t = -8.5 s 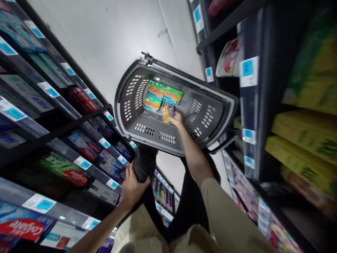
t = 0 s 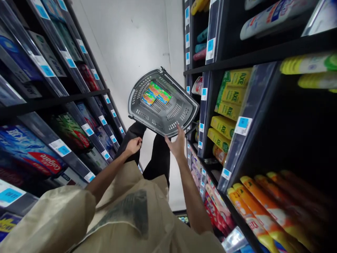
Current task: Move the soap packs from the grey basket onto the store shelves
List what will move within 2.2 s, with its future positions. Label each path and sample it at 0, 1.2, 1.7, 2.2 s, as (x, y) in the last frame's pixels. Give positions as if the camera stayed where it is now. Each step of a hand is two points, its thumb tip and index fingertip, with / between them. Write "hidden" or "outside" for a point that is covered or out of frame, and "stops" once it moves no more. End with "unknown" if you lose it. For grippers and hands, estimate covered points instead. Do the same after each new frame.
green and yellow soap pack: (164, 97) (168, 121) (180, 140) (195, 180)
left hand: (140, 144)/(143, 142) (147, 137)/(147, 137) (166, 147)/(169, 138) (195, 183)/(189, 162)
right hand: (168, 135)/(177, 124) (168, 121)/(167, 117) (186, 143)/(172, 134) (189, 191)/(217, 183)

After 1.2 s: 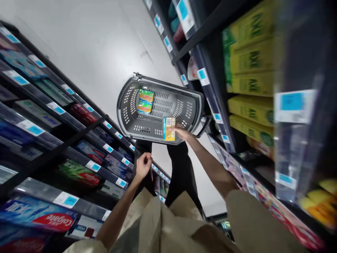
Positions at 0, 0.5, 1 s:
green and yellow soap pack: (169, 129) (182, 159) (216, 224)
left hand: (151, 157)/(152, 157) (158, 191)/(161, 173) (230, 242)/(205, 202)
right hand: (169, 129)/(167, 124) (193, 167)/(170, 156) outside

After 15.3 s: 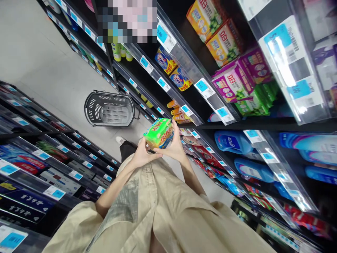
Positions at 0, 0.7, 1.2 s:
green and yellow soap pack: (160, 134) (179, 125) hidden
left hand: (163, 155)/(156, 136) (158, 148)/(160, 136) (140, 155)/(145, 151)
right hand: (155, 150)/(174, 119) (179, 129)/(187, 117) unknown

